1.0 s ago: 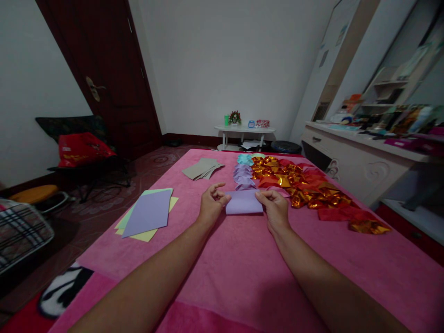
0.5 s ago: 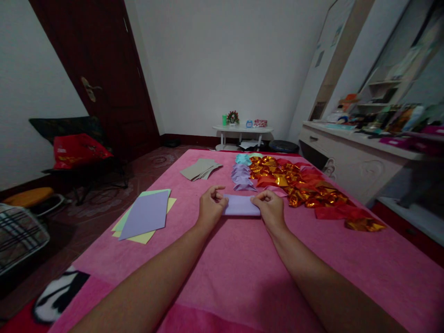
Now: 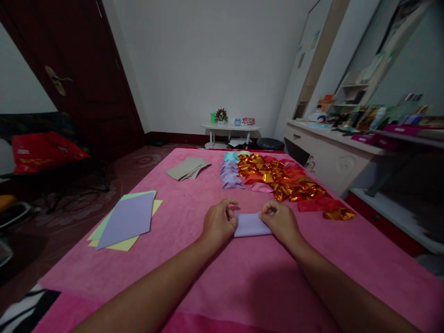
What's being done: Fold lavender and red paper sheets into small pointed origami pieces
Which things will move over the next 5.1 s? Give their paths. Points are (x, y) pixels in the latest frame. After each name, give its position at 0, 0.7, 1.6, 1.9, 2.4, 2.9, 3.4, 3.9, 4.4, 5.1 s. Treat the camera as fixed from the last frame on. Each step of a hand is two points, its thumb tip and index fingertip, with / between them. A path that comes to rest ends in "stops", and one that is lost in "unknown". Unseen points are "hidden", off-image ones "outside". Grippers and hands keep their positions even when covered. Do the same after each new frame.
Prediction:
lavender folded paper sheet: (251, 225) (261, 229) (263, 226) (247, 233) (249, 222) (248, 220) (249, 226) (237, 207) (233, 200) (233, 204)
left hand: (235, 218)/(239, 207) (258, 229)/(254, 226) (253, 233)/(258, 217) (241, 251)/(252, 230) (251, 244)/(248, 243) (246, 241)/(245, 239) (241, 241)/(239, 243) (226, 185)/(223, 189) (232, 200)/(229, 203) (229, 197)/(222, 208)
right hand: (262, 214)/(264, 215) (264, 216)/(263, 216) (232, 226)/(239, 199) (244, 251)/(245, 211) (260, 242)/(249, 238) (254, 239)/(245, 236) (278, 238)/(261, 235) (252, 204)/(253, 202) (243, 199)/(242, 202) (248, 196)/(245, 195)

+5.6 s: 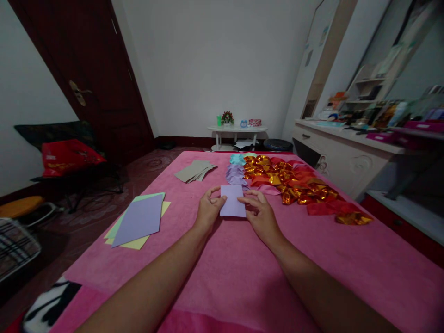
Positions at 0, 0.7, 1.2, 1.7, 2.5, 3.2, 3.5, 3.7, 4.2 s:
lavender folded paper sheet: (232, 202) (236, 199) (238, 197) (238, 198) (236, 202) (234, 207) (239, 207) (239, 203) (246, 195)
left hand: (229, 196)/(221, 188) (227, 194)/(230, 189) (229, 196)/(230, 190) (228, 194)/(230, 191) (231, 200)/(230, 192) (231, 199)/(230, 197) (235, 201)/(232, 197) (234, 201)/(229, 192) (235, 202)/(233, 199)
right hand: (246, 210)/(237, 199) (247, 204)/(241, 199) (247, 204)/(241, 198) (246, 204)/(240, 198) (248, 205)/(243, 199) (244, 206)/(239, 200) (247, 202)/(243, 201) (250, 200)/(247, 201) (259, 196)/(259, 204)

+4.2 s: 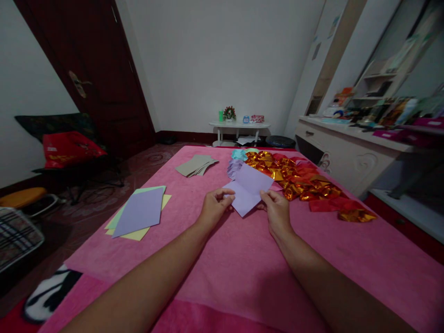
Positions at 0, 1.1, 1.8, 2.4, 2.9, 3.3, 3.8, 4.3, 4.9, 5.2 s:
lavender folded paper sheet: (248, 190) (250, 203) (245, 216) (245, 209) (244, 206) (243, 208) (244, 204) (242, 211) (240, 209) (241, 204)
left hand: (236, 196)/(235, 194) (242, 213)/(253, 212) (241, 225)/(247, 224) (242, 232)/(247, 228) (229, 214)/(236, 216) (229, 220)/(239, 220) (224, 202)/(233, 199) (225, 204)/(232, 201) (225, 227)/(238, 218) (225, 226)/(237, 219)
right hand: (261, 191)/(260, 199) (259, 195)/(265, 184) (249, 209)/(243, 204) (259, 214)/(253, 206) (253, 223)/(250, 222) (263, 211)/(255, 213) (265, 206)/(260, 215) (261, 210)/(252, 213) (255, 220)/(249, 221) (257, 212)/(259, 222)

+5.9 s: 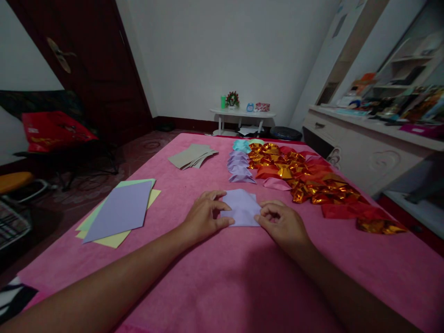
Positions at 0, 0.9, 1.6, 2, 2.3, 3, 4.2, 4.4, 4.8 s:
lavender folded paper sheet: (241, 208) (231, 183) (229, 185) (227, 184) (230, 184) (225, 182) (231, 181) stops
left hand: (234, 221)/(232, 213) (217, 191)/(218, 200) (223, 203)/(221, 183) (222, 200)/(217, 179) (223, 199)/(222, 188) (216, 194)/(217, 185) (222, 197)/(219, 199) stops
right hand: (258, 216)/(263, 222) (244, 190)/(242, 195) (245, 190)/(247, 201) (245, 192)/(243, 196) (246, 192)/(246, 194) (245, 193)/(244, 203) (249, 191)/(253, 195) stops

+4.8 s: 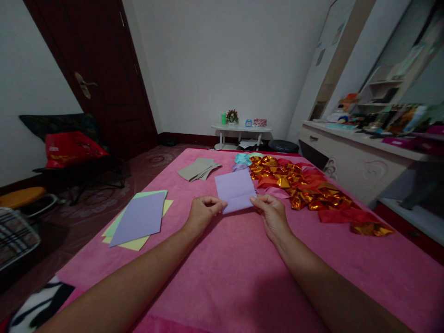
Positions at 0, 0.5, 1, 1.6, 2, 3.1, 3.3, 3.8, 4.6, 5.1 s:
lavender folded paper sheet: (236, 191) (236, 192) (235, 196) (232, 202) stops
left hand: (228, 203)/(225, 208) (228, 203)/(224, 209) (225, 203)/(218, 207) (220, 210)/(224, 207) (226, 211)/(236, 212) (229, 216)/(228, 210) (233, 218)/(234, 216) (221, 232)/(225, 216) (242, 230)/(242, 224) (234, 222)/(238, 213)
right hand: (252, 198)/(256, 202) (252, 198)/(256, 202) (249, 201)/(256, 206) (251, 210)/(247, 209) (251, 210)/(246, 209) (221, 237)/(234, 207) (236, 236)/(245, 208) (236, 239)/(242, 209) (245, 231)/(242, 212) (247, 223)/(241, 211)

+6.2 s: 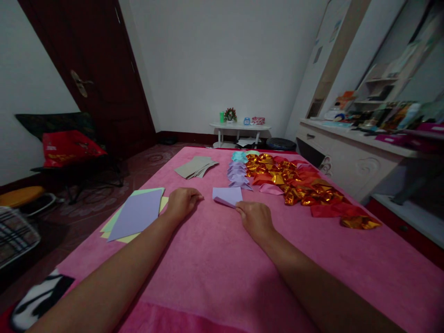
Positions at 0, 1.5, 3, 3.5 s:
lavender folded paper sheet: (228, 196) (222, 188) (232, 211) (232, 212)
left hand: (201, 197)/(203, 198) (209, 186)/(214, 195) (226, 203)/(226, 194) (229, 207)/(227, 196)
right hand: (240, 209)/(237, 210) (241, 201)/(241, 202) (237, 205)/(237, 192) (236, 208)/(234, 196)

